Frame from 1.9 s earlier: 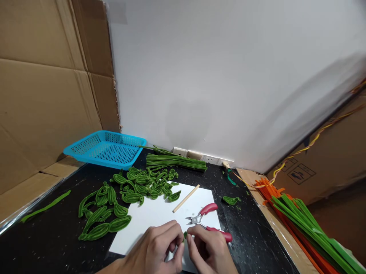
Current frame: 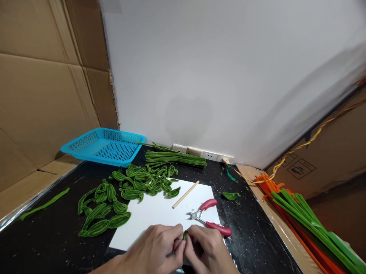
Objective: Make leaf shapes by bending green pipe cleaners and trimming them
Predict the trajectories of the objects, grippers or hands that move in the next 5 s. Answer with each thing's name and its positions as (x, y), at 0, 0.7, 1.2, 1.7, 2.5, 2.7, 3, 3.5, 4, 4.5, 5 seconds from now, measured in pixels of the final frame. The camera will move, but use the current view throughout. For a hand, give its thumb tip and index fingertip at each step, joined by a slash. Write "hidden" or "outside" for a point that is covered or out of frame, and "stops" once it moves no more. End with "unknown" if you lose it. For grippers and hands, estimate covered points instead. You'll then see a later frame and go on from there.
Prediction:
small green pipe-cleaner leaf: (185, 235) (188, 232) (187, 230) (184, 221) hidden hidden hidden hidden hidden hidden hidden
long green pipe cleaner: hidden hidden hidden hidden hidden hidden hidden hidden (161, 148) (166, 119) (186, 188)
left hand: (182, 246)/(173, 250) (194, 233)/(186, 239) (192, 233)/(185, 232) (188, 222)/(182, 229) (171, 195)/(168, 220) (184, 241)/(184, 240) (188, 262)/(178, 267) outside/(172, 272) (195, 270)/(169, 263) (187, 273)/(169, 269) (162, 186)/(174, 190)
right hand: (189, 236)/(194, 254) (192, 231)/(184, 224) (191, 231)/(187, 233) (187, 227)/(184, 221) (188, 236)/(182, 238) (194, 236)/(186, 234) (200, 225)/(198, 232) (185, 158)/(182, 156) (158, 146)/(160, 142) (167, 124)/(167, 119) (192, 196)/(197, 196)

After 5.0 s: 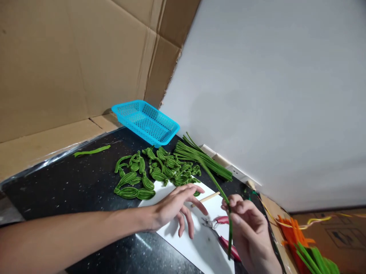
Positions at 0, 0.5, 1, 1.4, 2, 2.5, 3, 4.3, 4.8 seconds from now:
long green pipe cleaner: (226, 201) (214, 221) (218, 220) (219, 221) (222, 226) (235, 235) (222, 224) (215, 211) (211, 213)
left hand: (198, 185)/(204, 193) (202, 190)/(203, 208) (214, 223)/(203, 225) (221, 238)/(212, 251) (222, 259)/outside outside (225, 239)/(207, 250) (205, 193)/(200, 179) (207, 197)/(201, 188)
right hand: (234, 213)/(237, 215) (226, 227)/(217, 221) (223, 223)/(219, 216) (221, 226)/(213, 246) (227, 230)/(216, 221) (241, 237)/(234, 236) (228, 228)/(220, 217) (222, 232)/(214, 205) (220, 231)/(209, 210)

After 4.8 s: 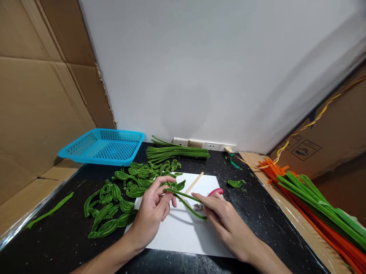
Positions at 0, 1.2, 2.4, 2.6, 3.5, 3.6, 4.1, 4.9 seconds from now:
long green pipe cleaner: (190, 198) (190, 198) (193, 193) (193, 192) (194, 189) (194, 189) (192, 190) (191, 192)
left hand: (175, 188)/(173, 182) (176, 188)/(176, 193) stops
right hand: (205, 208)/(191, 196) (205, 207)/(191, 193) (205, 205)/(203, 191) (207, 199)/(204, 187) (209, 195)/(206, 182) (209, 195)/(206, 183) (208, 196)/(207, 186) (210, 197)/(210, 193)

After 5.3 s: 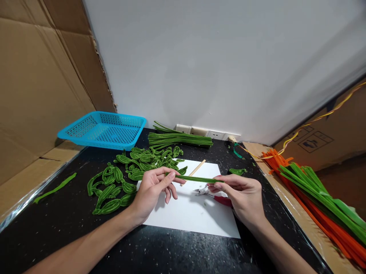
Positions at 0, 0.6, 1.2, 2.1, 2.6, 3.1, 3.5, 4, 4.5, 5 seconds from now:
long green pipe cleaner: (196, 179) (195, 179) (193, 181) (194, 178) (192, 198) (177, 191) (174, 179) (177, 184) (176, 196) (178, 219)
left hand: (179, 172)/(180, 177) (180, 172)/(180, 178) (179, 173)/(180, 178) (177, 170)/(178, 174) (194, 199)/(193, 200) (188, 185)/(183, 184) (181, 178)/(178, 176) (186, 180)/(182, 178) (188, 183)/(184, 188) (192, 193)/(191, 200)
right hand: (213, 182)/(214, 179) (213, 184)/(214, 179) (213, 185)/(217, 184) (212, 184)/(214, 180) (207, 194)/(206, 189) (209, 198)/(206, 178) (211, 197)/(206, 179) (209, 193)/(202, 178) (206, 194)/(209, 185) (210, 190)/(213, 190)

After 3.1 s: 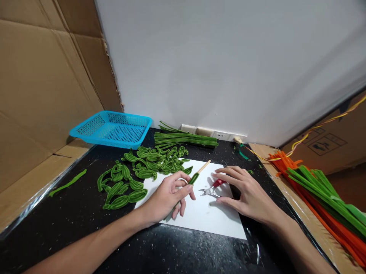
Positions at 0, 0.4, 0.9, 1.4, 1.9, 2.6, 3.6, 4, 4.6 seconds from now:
long green pipe cleaner: (184, 190) (181, 178) (183, 183) (183, 195) (185, 217) (188, 216) (200, 207) (203, 210) (203, 211)
red-handled cutting pliers: (216, 191) (214, 193) (215, 190) (216, 191) (218, 191) (214, 190) (203, 196) stops
left hand: (195, 184)/(189, 183) (188, 177)/(184, 176) (193, 179)/(188, 177) (195, 183)/(190, 187) (200, 192)/(198, 200) (202, 197)/(202, 202) (205, 202)/(205, 205) (208, 209)/(207, 209) (208, 209)/(206, 210)
right hand: (215, 198)/(212, 178) (217, 197)/(212, 179) (215, 193)/(208, 178) (213, 194)/(215, 185) (216, 191)/(220, 190) (210, 194)/(216, 196) (201, 202)/(211, 202) (203, 199)/(214, 205) (203, 196)/(213, 205)

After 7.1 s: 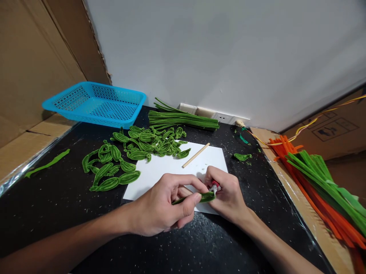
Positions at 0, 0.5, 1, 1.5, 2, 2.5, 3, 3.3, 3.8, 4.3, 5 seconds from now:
long green pipe cleaner: (199, 198) (203, 194) (198, 188) (181, 199) (177, 199) (176, 199) (181, 197) (183, 197) (183, 199) (182, 201) (172, 212)
red-handled cutting pliers: (214, 187) (214, 185) (214, 184) (212, 183) (211, 181) (210, 181) (211, 180) (211, 181) (210, 182) (210, 183) (221, 178)
left hand: (205, 197)/(206, 200) (205, 191)/(204, 194) (207, 189)/(203, 190) (205, 185)/(202, 202) (204, 185)/(203, 201) (198, 184)/(200, 201) (200, 184)/(198, 201) (200, 185)/(200, 203) (201, 187)/(203, 204) (200, 188)/(199, 208) (199, 182)/(199, 186)
right hand: (200, 184)/(214, 192) (203, 184)/(212, 190) (206, 183)/(214, 190) (211, 181)/(212, 187) (214, 177)/(214, 185) (218, 174)/(215, 181) (216, 172)/(215, 181) (216, 173)/(216, 183) (215, 171)/(215, 182) (220, 174)/(219, 185) (215, 177)/(223, 184)

